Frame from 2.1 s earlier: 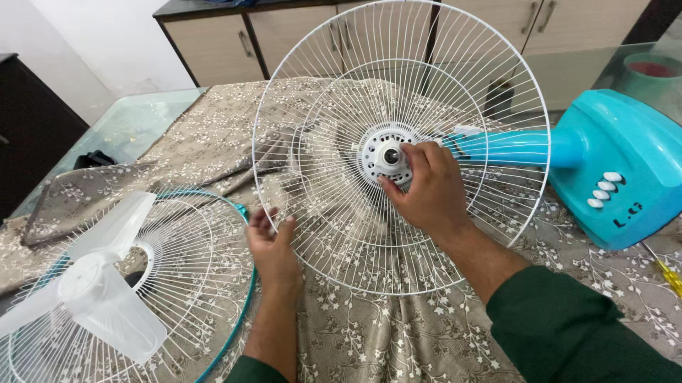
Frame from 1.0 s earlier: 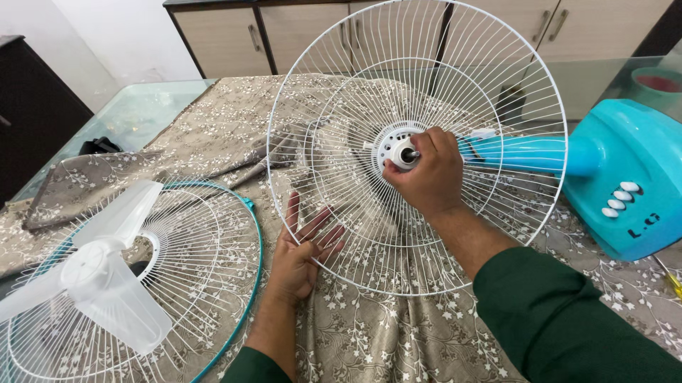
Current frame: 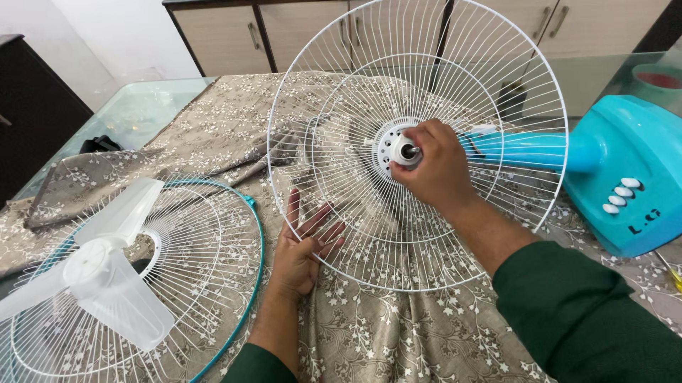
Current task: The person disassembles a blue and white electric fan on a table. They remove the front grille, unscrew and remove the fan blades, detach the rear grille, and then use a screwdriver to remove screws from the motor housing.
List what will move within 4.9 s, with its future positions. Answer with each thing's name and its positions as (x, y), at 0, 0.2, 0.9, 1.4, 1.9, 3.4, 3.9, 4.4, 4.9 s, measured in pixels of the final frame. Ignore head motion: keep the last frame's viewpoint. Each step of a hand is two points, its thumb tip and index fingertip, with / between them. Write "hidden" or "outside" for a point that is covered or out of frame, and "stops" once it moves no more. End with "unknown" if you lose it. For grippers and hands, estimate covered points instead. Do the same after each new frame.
right hand: (392, 167)/(405, 138) (398, 173)/(401, 139) (409, 170)/(414, 133) (424, 159)/(407, 134) (394, 167)/(416, 137) (427, 153)/(423, 143) (404, 173)/(410, 142) (429, 148)/(431, 138) (414, 169)/(421, 143)

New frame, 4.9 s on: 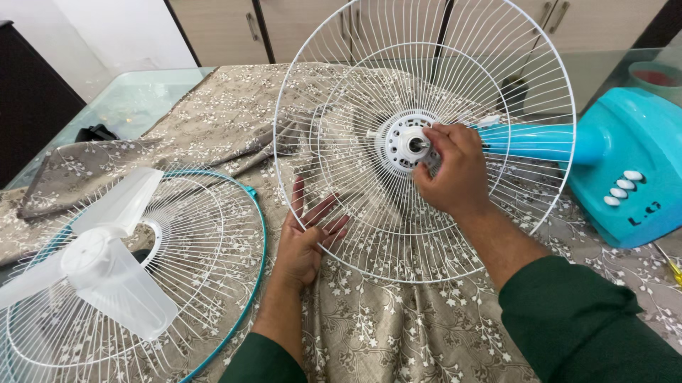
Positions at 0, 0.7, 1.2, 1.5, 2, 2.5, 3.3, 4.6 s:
right hand: (420, 160)/(429, 134) (426, 161)/(420, 128) (407, 161)/(428, 126) (422, 164)/(407, 134) (434, 151)/(417, 135) (404, 168)/(413, 132) (398, 163)/(419, 134) (401, 168)/(421, 129)

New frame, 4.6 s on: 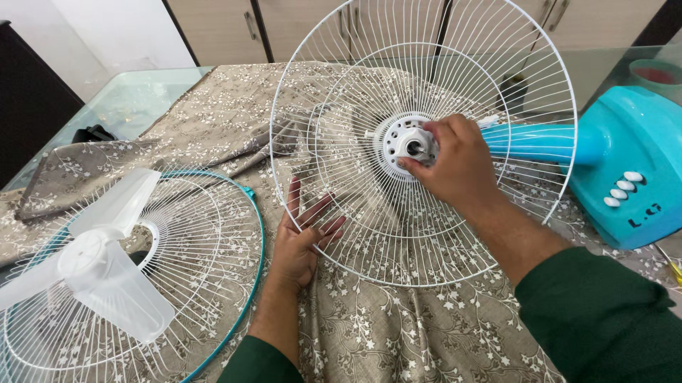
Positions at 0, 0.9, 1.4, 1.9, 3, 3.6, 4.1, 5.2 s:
right hand: (401, 168)/(421, 129) (425, 159)/(405, 138) (402, 169)/(411, 132) (396, 170)/(422, 127) (428, 163)/(401, 143) (427, 163)/(407, 142) (420, 167)/(404, 146) (407, 171)/(408, 140)

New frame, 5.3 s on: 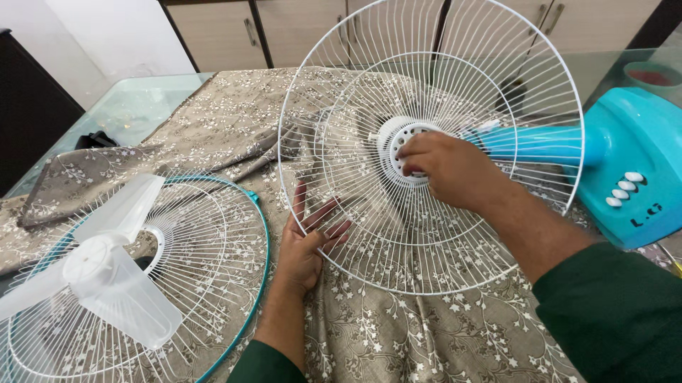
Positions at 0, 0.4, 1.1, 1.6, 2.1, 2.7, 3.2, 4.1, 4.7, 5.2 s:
white plastic lock nut: (413, 161) (414, 171) (411, 176) (407, 162) (520, 175) outside outside (678, 209) (403, 293) (351, 323)
all-white wire fan grille: (420, 149) (427, 157) (428, 157) (430, 157) (431, 157) (417, 158) (414, 154) (445, 208) (365, 212) (288, 204)
left hand: (326, 242)/(301, 183) (322, 245)/(302, 184) (322, 245)/(302, 185) (322, 244)/(303, 183) (325, 244)/(304, 183) (321, 243)/(302, 184) (322, 234)/(312, 188) (313, 276)/(314, 228) (254, 329)/(247, 282) (170, 364)/(169, 315)
right hand: (424, 177)/(404, 162) (422, 179)/(408, 159) (408, 191)/(400, 167) (394, 175)/(404, 159) (408, 186)/(407, 178) (676, 179)/outside (652, 179)/outside (656, 192)/outside (387, 287)/(393, 246) (432, 272)/(448, 258)

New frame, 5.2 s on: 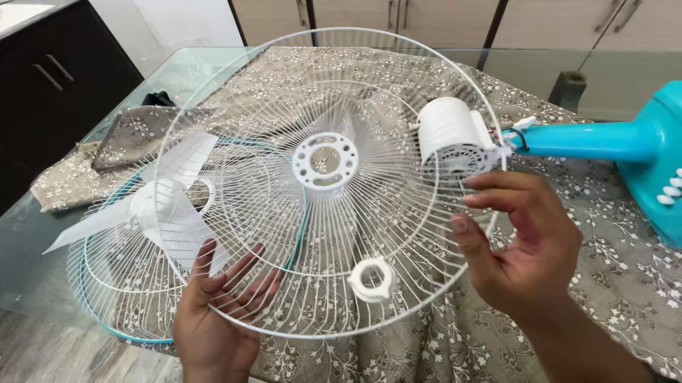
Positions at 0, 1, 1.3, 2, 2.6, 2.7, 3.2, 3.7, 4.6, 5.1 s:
white plastic lock nut: (372, 280) (361, 125) (368, 110) (375, 105) stops
all-white wire fan grille: (325, 163) (307, 95) (314, 95) (321, 98) stops
blue fan body with white motor: (610, 141) (610, 141) (610, 141) (612, 136) (626, 135) (627, 144) (638, 160) (665, 161) (652, 138) (618, 141)
left hand: (214, 279)/(214, 243) (294, 132)/(264, 153) (294, 125)/(288, 152) (404, 199)/(380, 172) (400, 196)/(378, 171) (399, 195)/(378, 170) (388, 192)/(376, 174) (487, 269)/(492, 226) (511, 142)/(498, 160) (503, 177)/(497, 162)
right hand: (460, 221)/(478, 208) (416, 257)/(423, 234) (415, 258)/(423, 236) (460, 170)/(442, 191) (505, 179)/(520, 200) (501, 199)/(515, 223) (481, 246)/(470, 268) outside outside outside

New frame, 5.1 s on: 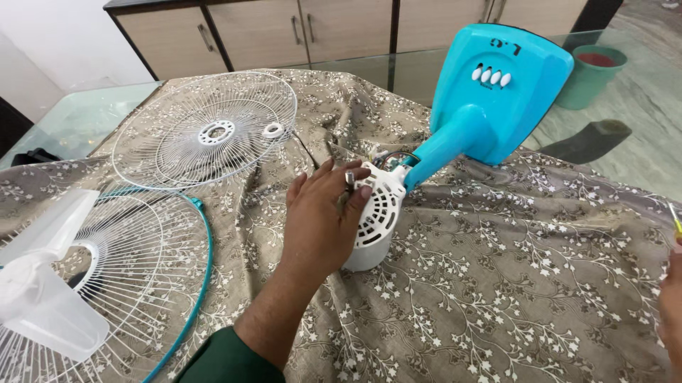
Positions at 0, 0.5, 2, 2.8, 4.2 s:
blue fan body with white motor: (450, 140) (440, 138) (437, 134) stops
yellow screwdriver: (678, 227) (490, 183) (382, 154) stops
left hand: (365, 189)/(362, 174) (333, 214)/(317, 176) (371, 143)/(403, 125) (387, 154)/(380, 150) (387, 175)/(376, 162)
right hand: (667, 251)/(658, 256) (496, 176)/(484, 174) (377, 182)/(371, 165) (376, 186)/(373, 158) (370, 202)/(363, 167)

